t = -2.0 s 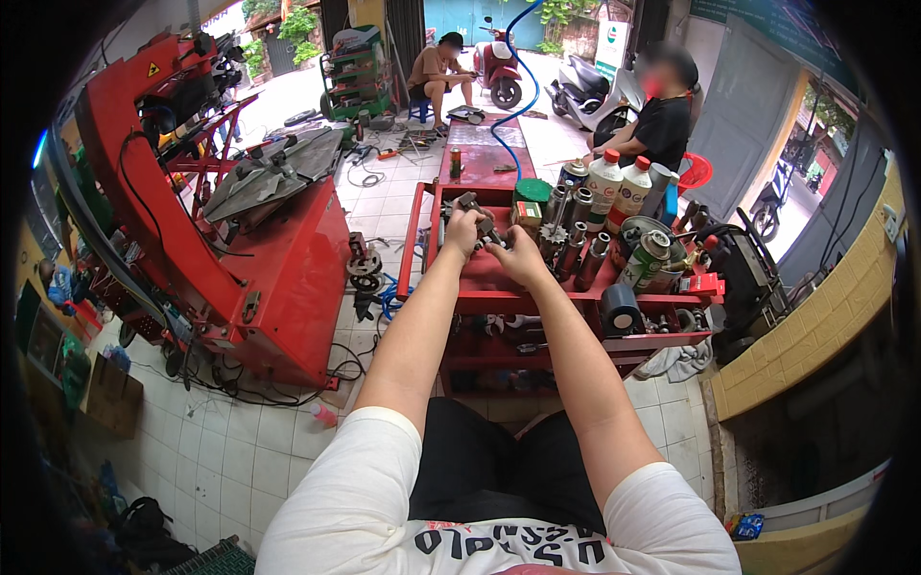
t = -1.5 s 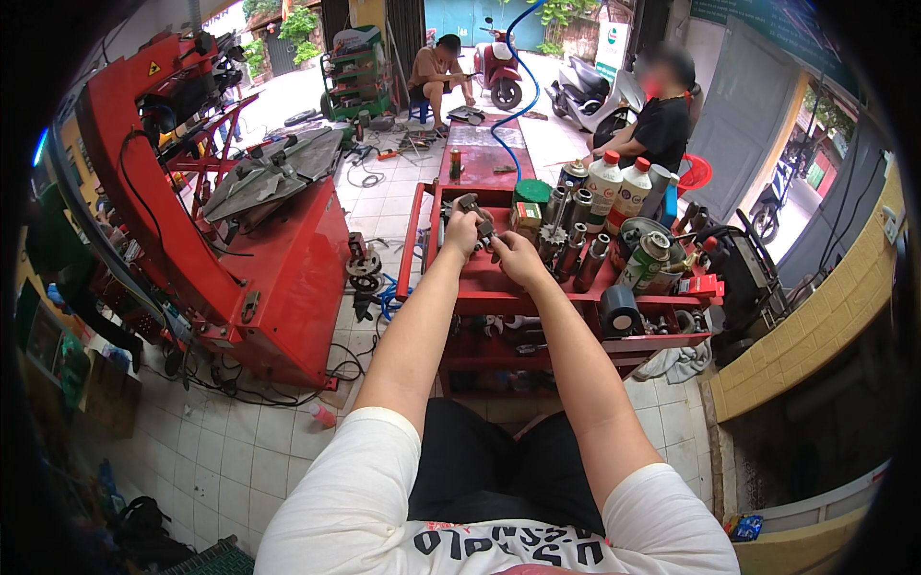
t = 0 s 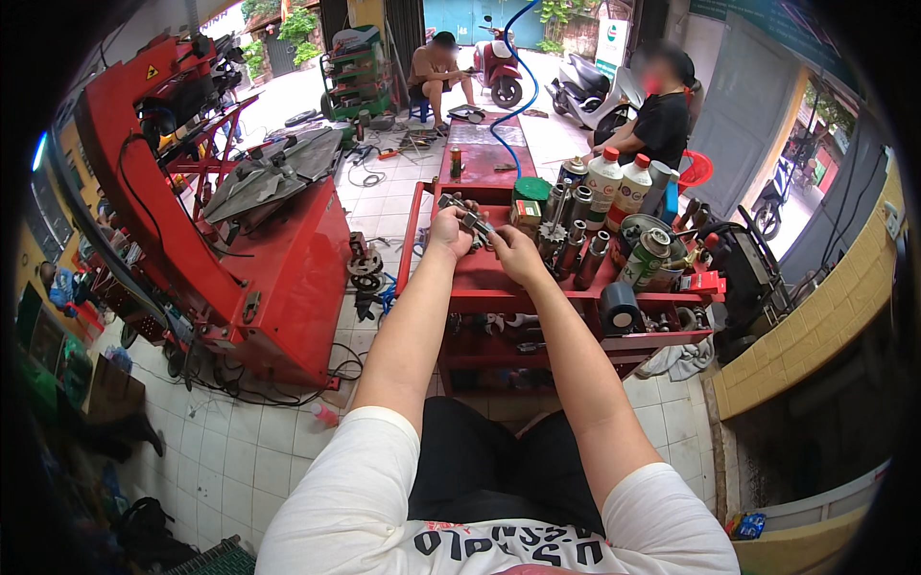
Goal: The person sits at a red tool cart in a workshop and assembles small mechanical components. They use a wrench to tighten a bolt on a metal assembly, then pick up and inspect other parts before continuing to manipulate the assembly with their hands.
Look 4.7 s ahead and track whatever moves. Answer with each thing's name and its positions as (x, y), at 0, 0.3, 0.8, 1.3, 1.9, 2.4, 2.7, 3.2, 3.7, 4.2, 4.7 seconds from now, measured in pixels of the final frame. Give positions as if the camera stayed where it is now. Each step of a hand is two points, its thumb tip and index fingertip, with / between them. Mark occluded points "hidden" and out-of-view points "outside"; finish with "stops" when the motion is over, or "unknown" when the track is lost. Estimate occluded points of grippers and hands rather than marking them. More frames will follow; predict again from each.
left hand: (463, 212)/(462, 200) (452, 211)/(441, 195) (452, 211)/(442, 196) (450, 211)/(441, 198) (450, 212)/(442, 198) (448, 212)/(443, 201) (447, 213)/(440, 201) (450, 212)/(444, 199) (426, 195)/(446, 193) (426, 202)/(440, 195) (431, 201)/(437, 191)
right hand: (491, 238)/(496, 237) (494, 234)/(499, 228) (499, 229)/(500, 234) (498, 230)/(500, 232) (498, 230)/(502, 231) (497, 231)/(502, 239) (496, 232)/(501, 234) (499, 228)/(504, 245) (506, 225)/(506, 246) (497, 237)/(500, 239) (501, 233)/(502, 244)

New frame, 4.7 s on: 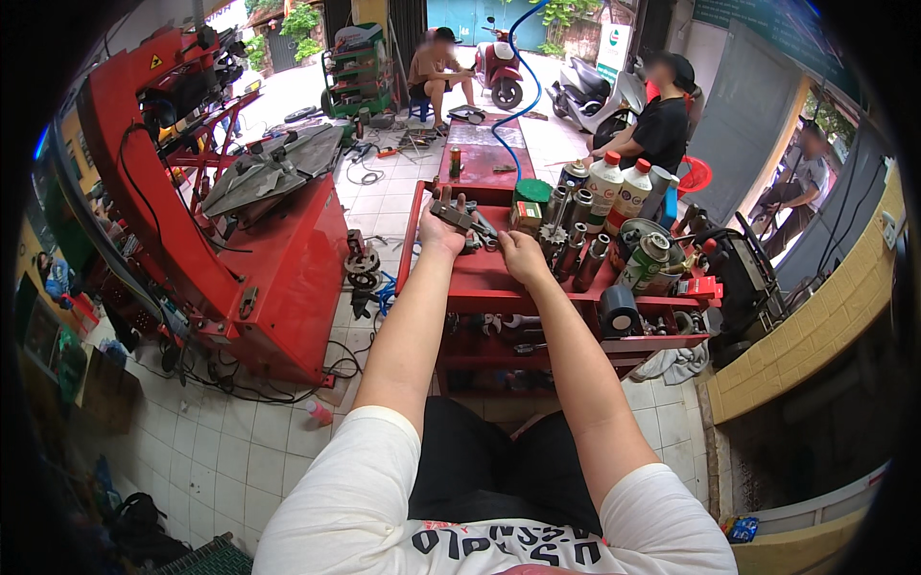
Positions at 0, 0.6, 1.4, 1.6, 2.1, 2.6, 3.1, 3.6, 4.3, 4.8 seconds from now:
left hand: (432, 198)/(438, 189) (413, 193)/(436, 193) (434, 184)/(450, 184) stops
right hand: (501, 233)/(501, 244) (491, 234)/(491, 241) (481, 242)/(489, 231) (481, 237)/(486, 235) (487, 229)/(494, 235) (480, 231)/(487, 224) (475, 244)/(492, 233) (486, 244)/(498, 236) (483, 241)/(494, 234) (482, 239)/(490, 229)

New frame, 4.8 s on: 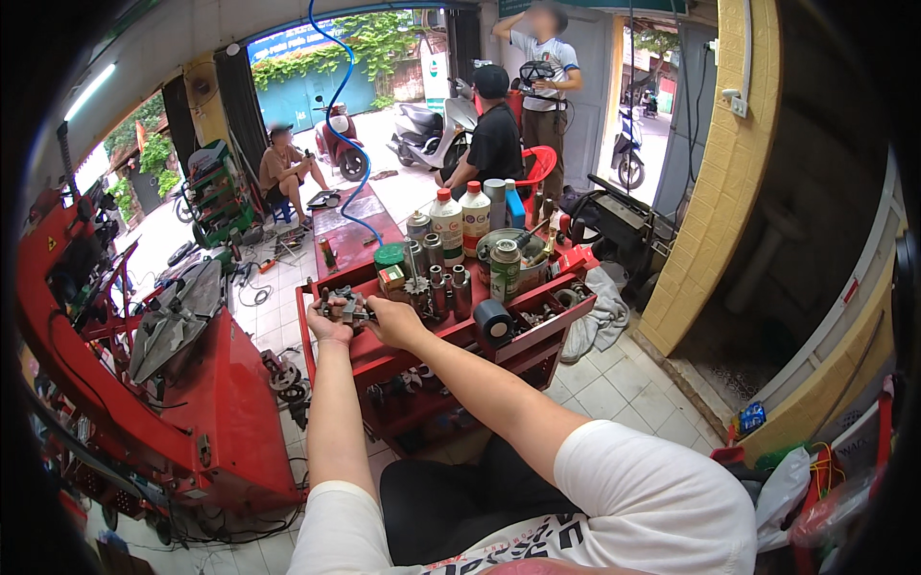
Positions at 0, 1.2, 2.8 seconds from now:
metal block assembly with threaded bolt: (344, 312) (412, 447) (450, 484)
left hand: (320, 297)/(326, 290) (370, 433)/(377, 423) (400, 475)/(413, 455)
right hand: (366, 316)/(370, 305) (450, 445)/(449, 470) (475, 486)/(472, 502)

